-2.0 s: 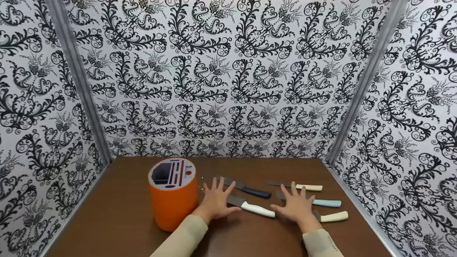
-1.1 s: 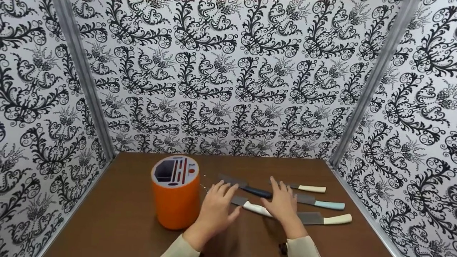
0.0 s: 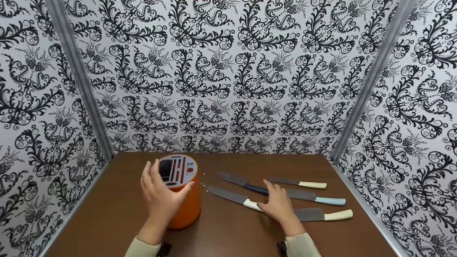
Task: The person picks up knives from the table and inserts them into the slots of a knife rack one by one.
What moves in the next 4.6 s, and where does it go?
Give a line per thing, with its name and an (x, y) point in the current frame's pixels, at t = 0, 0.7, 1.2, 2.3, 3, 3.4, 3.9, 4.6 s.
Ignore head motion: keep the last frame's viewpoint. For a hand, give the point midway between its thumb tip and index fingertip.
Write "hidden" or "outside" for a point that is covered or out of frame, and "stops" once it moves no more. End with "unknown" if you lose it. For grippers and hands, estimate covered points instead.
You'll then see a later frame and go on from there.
white-handled knife: (243, 202) (243, 202) (243, 202) (243, 202) (245, 201) (248, 199) (250, 192) (276, 199)
left hand: (177, 173) (169, 178) stops
right hand: (262, 193) (262, 199) (261, 203) (264, 210) (267, 210) (271, 207) (273, 191) (289, 174)

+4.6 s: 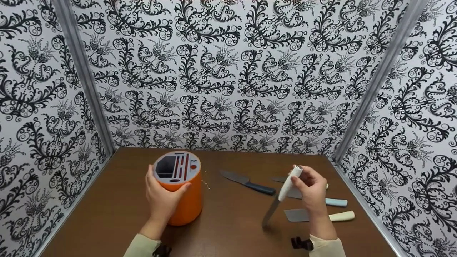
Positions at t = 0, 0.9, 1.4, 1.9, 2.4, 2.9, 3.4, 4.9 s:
white-handled knife: (280, 198) (283, 202) (272, 207) (263, 215) (256, 219) (247, 218) (243, 214) (234, 208)
left hand: (172, 176) (172, 176) (172, 174) (200, 180) (235, 184) (241, 195) (247, 200) (240, 195)
right hand: (293, 174) (293, 177) (278, 181) (269, 184) (260, 190) (250, 192) (247, 192) (258, 182)

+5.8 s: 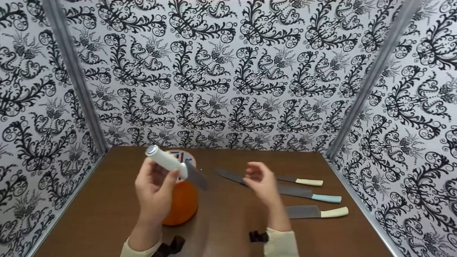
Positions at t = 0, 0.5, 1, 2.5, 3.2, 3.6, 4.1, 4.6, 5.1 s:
white-handled knife: (184, 171) (177, 153) (169, 140) (164, 138) (172, 153) (173, 154) (172, 158) stops
left hand: (177, 162) (171, 142) (160, 126) (160, 125) (173, 141) (174, 145) (166, 144) (153, 158) (151, 165)
right hand: (247, 174) (205, 186) (190, 190) stops

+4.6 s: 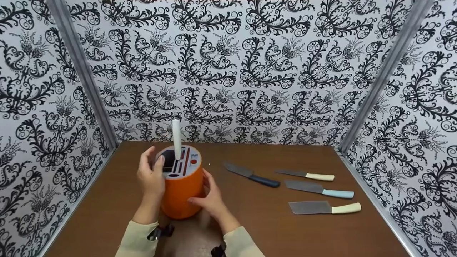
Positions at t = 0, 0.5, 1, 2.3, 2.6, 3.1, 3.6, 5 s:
left hand: (160, 153) (158, 160) (162, 164) stops
right hand: (196, 184) (197, 185) (198, 185) (251, 173) (262, 173) (265, 181) (263, 189) (266, 177)

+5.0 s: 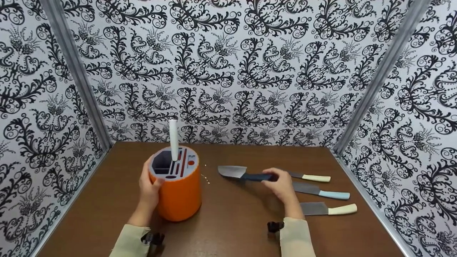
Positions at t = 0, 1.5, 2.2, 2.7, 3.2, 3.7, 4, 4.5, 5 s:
navy-handled knife: (243, 175) (263, 194) (255, 198) (242, 203) (240, 207) (228, 215) (220, 217) (217, 216) (214, 215)
left hand: (162, 165) (163, 166) (156, 164) (149, 160) (155, 166) (206, 191) (219, 200) (222, 208) (223, 206)
right hand: (264, 179) (269, 168) (260, 172) (248, 176) (243, 179) (231, 189) (221, 192) (215, 196) (214, 193)

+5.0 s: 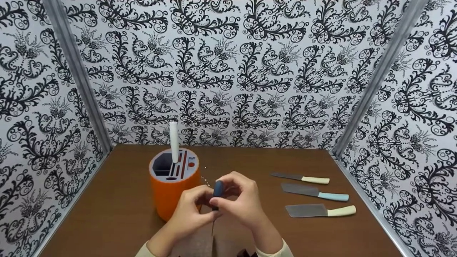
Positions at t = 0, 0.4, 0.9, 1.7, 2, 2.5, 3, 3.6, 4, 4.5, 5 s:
navy-handled knife: (214, 215) (215, 213) (216, 212) (197, 193) (186, 190) (156, 181) (145, 174) (154, 170) (156, 170) (157, 167) (161, 159)
left hand: (223, 206) (225, 205) (225, 204) (198, 191) (180, 186) (143, 180) (134, 175) (147, 169) (151, 169) (152, 165) (160, 154)
right hand: (214, 194) (217, 192) (219, 190) (232, 177) (211, 186) (193, 189) stops

